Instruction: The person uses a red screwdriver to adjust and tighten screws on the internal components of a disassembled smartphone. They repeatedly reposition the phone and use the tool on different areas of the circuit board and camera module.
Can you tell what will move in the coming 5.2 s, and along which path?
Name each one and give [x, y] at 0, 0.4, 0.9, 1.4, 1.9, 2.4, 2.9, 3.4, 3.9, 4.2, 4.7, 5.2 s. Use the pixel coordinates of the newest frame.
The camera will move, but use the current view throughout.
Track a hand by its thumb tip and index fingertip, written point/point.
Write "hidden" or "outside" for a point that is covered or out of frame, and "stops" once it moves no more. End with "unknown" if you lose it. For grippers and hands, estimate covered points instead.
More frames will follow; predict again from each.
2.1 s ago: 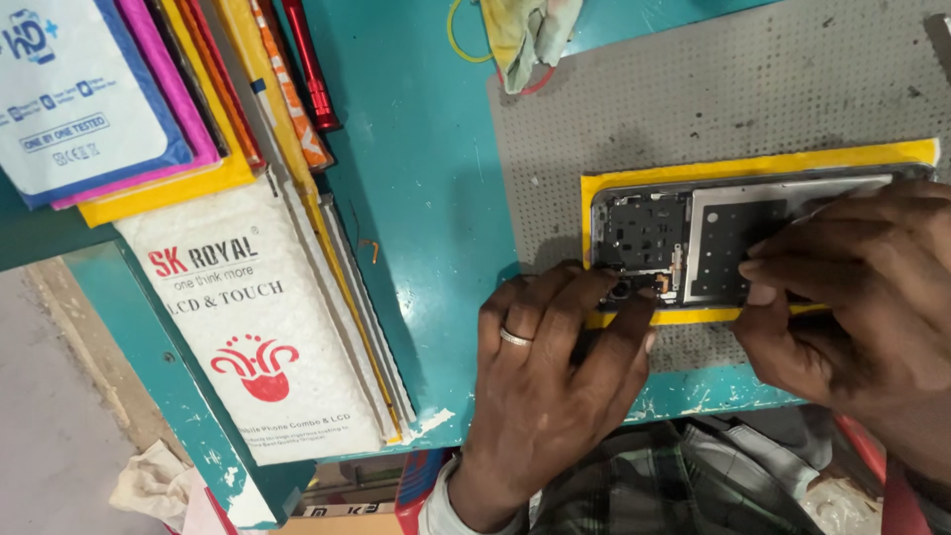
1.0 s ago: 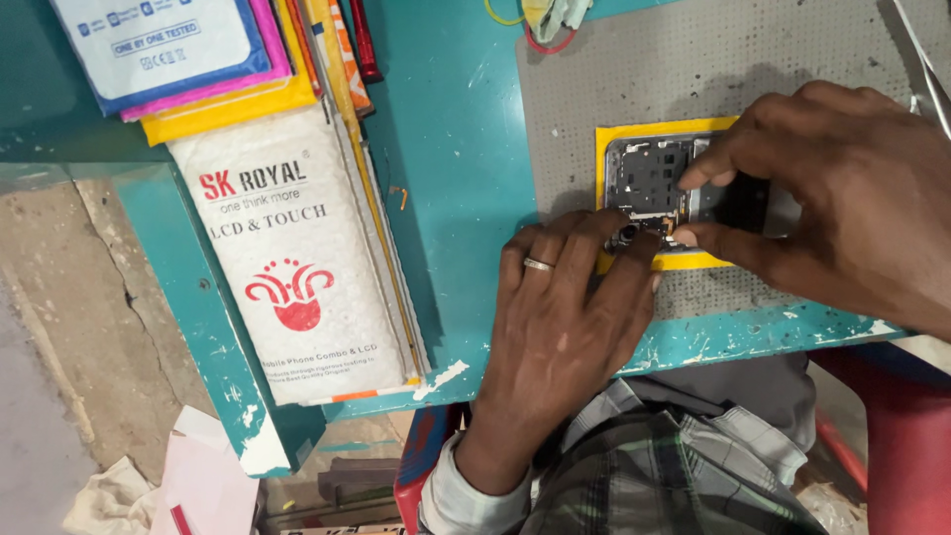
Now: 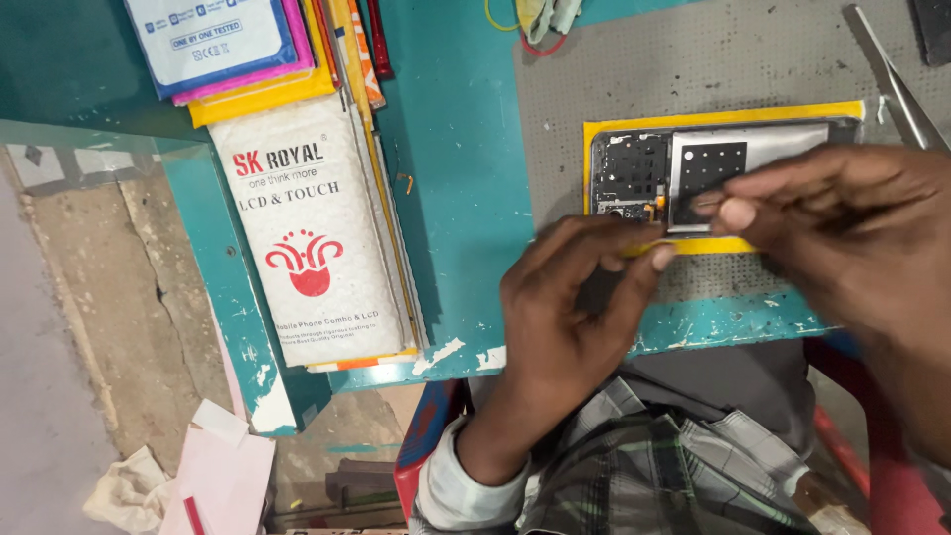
small metal bracket: [692, 222] [709, 239] [725, 259] [702, 236] [682, 216] [664, 199] [662, 209] [662, 209] [662, 209] [664, 210] stops
left hand: [662, 256]/[649, 228] [676, 246]/[680, 231] [691, 254]/[689, 252] [610, 245]/[603, 220] [614, 245]/[605, 217] [613, 244]/[604, 216] [658, 268]/[634, 218] [650, 271]/[652, 210] [653, 274]/[635, 225] [654, 275]/[659, 220] [658, 276]/[666, 219] [668, 275]/[637, 238]
right hand: [734, 201]/[739, 201] [723, 270]/[744, 225] [721, 307]/[725, 274] [711, 262]/[688, 230] [696, 275]/[680, 236] [694, 267]/[673, 230] [722, 281]/[725, 257] [688, 315]/[677, 279] [674, 310]/[669, 261] [678, 317]/[679, 267] [683, 321]/[690, 277] [679, 309]/[677, 246]

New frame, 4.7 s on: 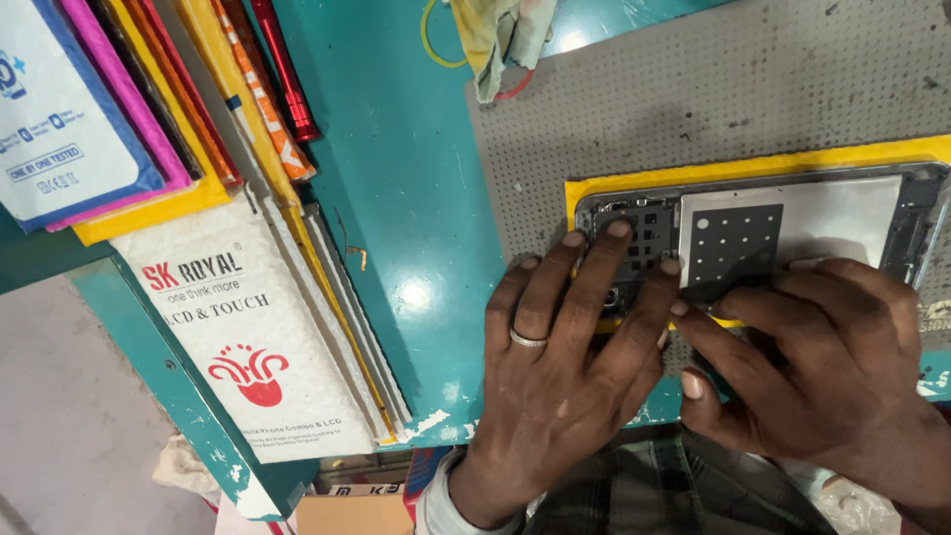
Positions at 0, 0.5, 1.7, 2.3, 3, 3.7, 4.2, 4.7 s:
left hand: [655, 331]/[664, 270] [667, 332]/[629, 294] [671, 333]/[637, 310] [670, 335]/[639, 316] [669, 338]/[637, 329] [670, 332]/[675, 291] [667, 328]/[674, 295] [661, 327]/[676, 282]
right hand: [686, 371]/[695, 319] [681, 356]/[680, 284] [699, 374]/[703, 319] [734, 417]/[719, 374] [739, 460]/[732, 411] [730, 456]/[727, 408] [736, 465]/[729, 407] [743, 466]/[736, 413]

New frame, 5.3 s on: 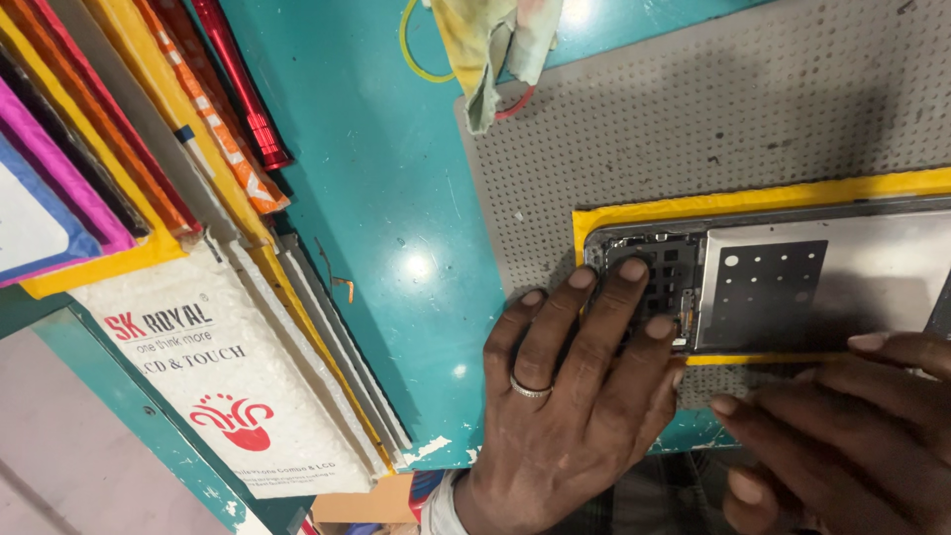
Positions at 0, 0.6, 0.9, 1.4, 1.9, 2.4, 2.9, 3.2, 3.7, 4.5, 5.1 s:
red screwdriver: [244, 82] [244, 82] [244, 82] [244, 82] [244, 82] [244, 82] [244, 82] hidden hidden [925, 443] outside
left hand: [675, 365]/[657, 324] [671, 367]/[672, 335] [668, 368]/[676, 336] [654, 367]/[683, 344] [642, 357]/[598, 308] [545, 369]/[524, 389] [501, 46]/outside outside outside outside outside
right hand: [730, 468]/[733, 415] [727, 462]/[732, 412] [725, 468]/[733, 415] [737, 483]/[752, 444] outside outside outside outside outside outside outside

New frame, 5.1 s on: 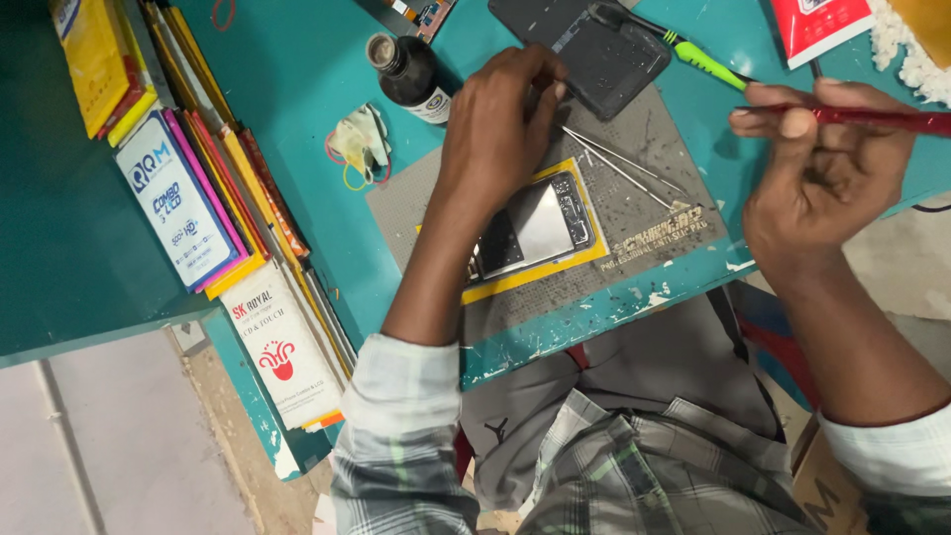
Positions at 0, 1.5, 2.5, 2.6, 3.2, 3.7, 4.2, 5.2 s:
red screwdriver: [854, 117] [842, 108] [843, 103] [842, 104] [784, 110] [549, 198] [467, 171] [531, 244]
left hand: [559, 87]/[556, 68] [597, 42]/[585, 34] [662, 53]/[666, 25] [661, 48]/[666, 29] [536, 119]/[520, 111] [422, 289]/[402, 278] [451, 279]/[424, 250] [462, 280]/[376, 252]
right hand: [797, 112]/[829, 96] [775, 113]/[807, 93] [787, 111]/[820, 98] [784, 111]/[817, 98] [802, 118]/[812, 91] [609, 196]/[610, 195] [455, 213]/[458, 210] [550, 275]/[508, 264]

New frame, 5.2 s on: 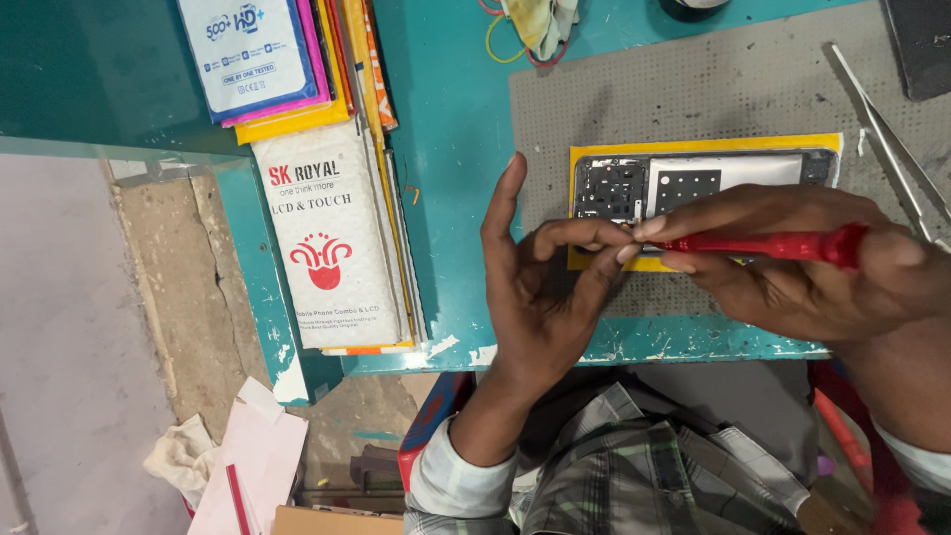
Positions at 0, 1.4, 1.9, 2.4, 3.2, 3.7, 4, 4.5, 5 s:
red screwdriver: [765, 244] [689, 190] [684, 185] [667, 183] [659, 173] [658, 201] [662, 199] [667, 201] [883, 219]
left hand: [620, 251]/[518, 172] [623, 231]/[574, 171] [624, 223]/[573, 157] [623, 230]/[569, 171] [683, 296]/[640, 226] [692, 304]/[635, 234] [693, 304]/[633, 234] [695, 307]/[634, 234] [694, 314]/[634, 235]
right hand: [699, 272]/[696, 253] [673, 228]/[698, 172] [674, 226]/[690, 171] [666, 222]/[669, 168] [669, 219]/[666, 168] [656, 238]/[661, 184] [663, 232]/[655, 182] [653, 216]/[642, 187] [753, 209]/[786, 146]

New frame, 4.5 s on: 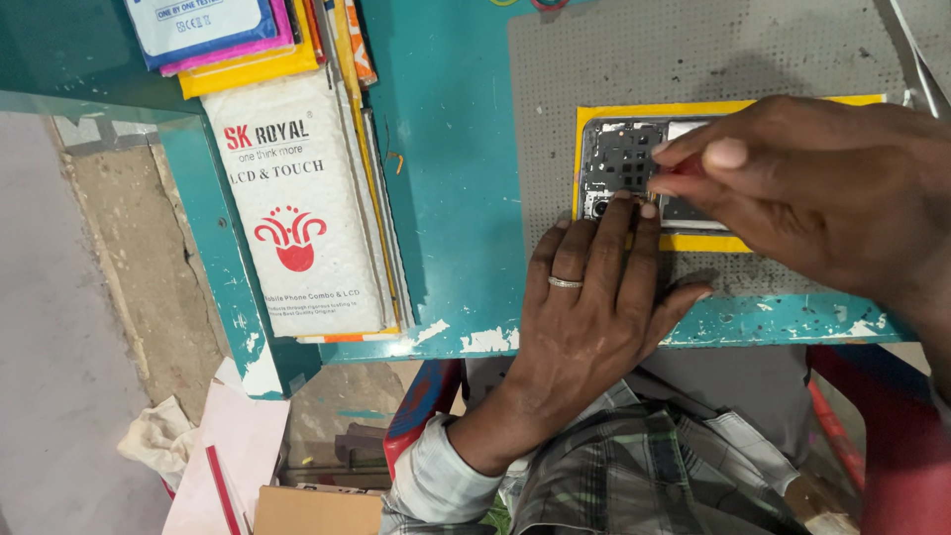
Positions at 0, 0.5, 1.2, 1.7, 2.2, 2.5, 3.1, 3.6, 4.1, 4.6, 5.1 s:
red screwdriver: [687, 168] [916, 191] outside outside outside outside outside outside [871, 210] [865, 202] [864, 193]
left hand: [706, 288]/[644, 207] [706, 296]/[643, 208] outside outside outside outside outside [632, 273]/[582, 199] [610, 261]/[564, 198] [600, 249]/[558, 192] [621, 242]/[566, 193]
right hand: [669, 186]/[660, 151] [784, 178]/[833, 103] outside outside outside outside outside outside [765, 240]/[798, 221] [760, 219]/[777, 223] [765, 205]/[837, 229]

